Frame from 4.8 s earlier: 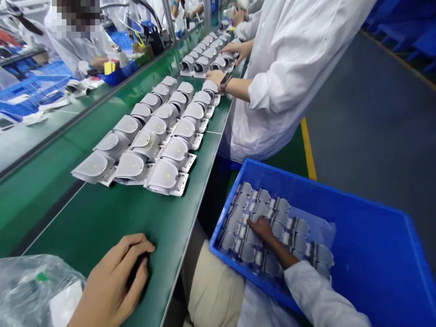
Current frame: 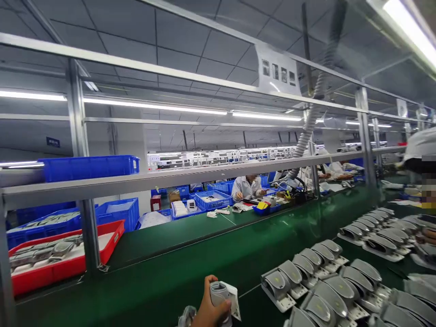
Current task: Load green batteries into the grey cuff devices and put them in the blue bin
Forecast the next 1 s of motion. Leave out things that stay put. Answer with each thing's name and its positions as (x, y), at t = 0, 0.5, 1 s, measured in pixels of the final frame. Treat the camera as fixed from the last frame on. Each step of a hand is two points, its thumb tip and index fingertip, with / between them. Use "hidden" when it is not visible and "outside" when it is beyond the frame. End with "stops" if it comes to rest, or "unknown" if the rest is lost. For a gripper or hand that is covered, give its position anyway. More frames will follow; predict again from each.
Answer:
left hand: (226, 299)/(217, 282) (233, 303)/(226, 291) (237, 305)/(230, 292)

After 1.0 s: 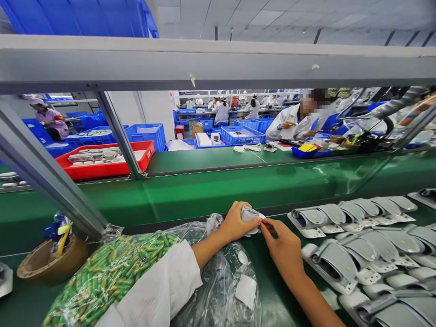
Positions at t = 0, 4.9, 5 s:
grey cuff device: (251, 219) (203, 228) (210, 229)
left hand: (261, 222)/(253, 211) (195, 219)/(201, 221) (200, 220)/(204, 220)
right hand: (261, 225)/(261, 224) (194, 285)/(183, 279) (200, 279)/(189, 280)

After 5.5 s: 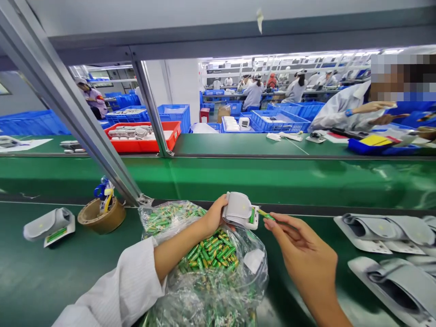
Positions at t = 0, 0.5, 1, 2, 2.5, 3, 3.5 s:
green battery: (266, 214) (260, 222) (258, 220) (267, 226) (260, 221) (256, 220) hidden
right hand: (269, 222)/(272, 216) (264, 227)/(266, 222) (264, 220)/(263, 213) (270, 215)/(269, 212) (258, 228)/(254, 209) (255, 226)/(252, 218) (256, 229)/(251, 222)

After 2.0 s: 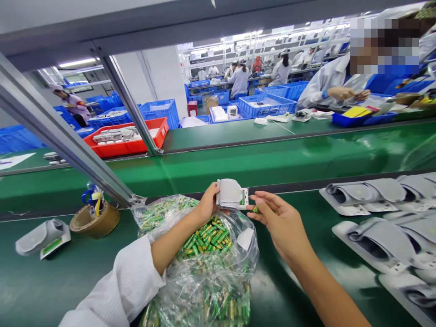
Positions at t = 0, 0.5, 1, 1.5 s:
green battery: (253, 208) (247, 205) (243, 204) hidden
right hand: (253, 197)/(255, 194) (245, 211)/(241, 193) (242, 209)/(239, 202) (243, 212)/(239, 206)

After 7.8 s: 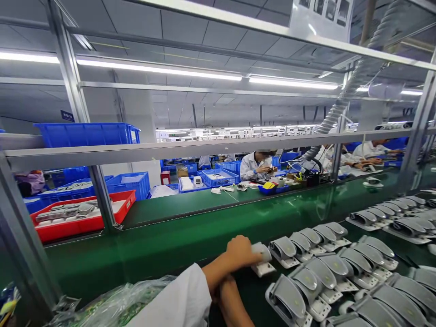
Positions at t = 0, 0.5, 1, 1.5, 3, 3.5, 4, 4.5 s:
grey cuff device: (261, 258) (203, 251) (203, 258) (202, 263) (207, 278) (212, 277) (210, 276) (209, 276)
green battery: hidden (227, 276) (226, 267) (231, 274) hidden hidden hidden hidden
green battery: hidden hidden hidden hidden hidden hidden (178, 312) (217, 278)
left hand: (261, 258)/(252, 253) (198, 239)/(208, 253) (207, 266)/(203, 244) (204, 257)/(202, 250) (209, 279)/(207, 264) (213, 278)/(209, 262) (211, 275)/(208, 262) (210, 275)/(208, 263)
right hand: (210, 264)/(209, 272) (223, 264)/(224, 259) (226, 259)/(230, 259) (226, 270)/(228, 267) (217, 281)/(217, 284) (182, 321)/(172, 325) (185, 317)/(175, 310) (217, 278)/(217, 275)

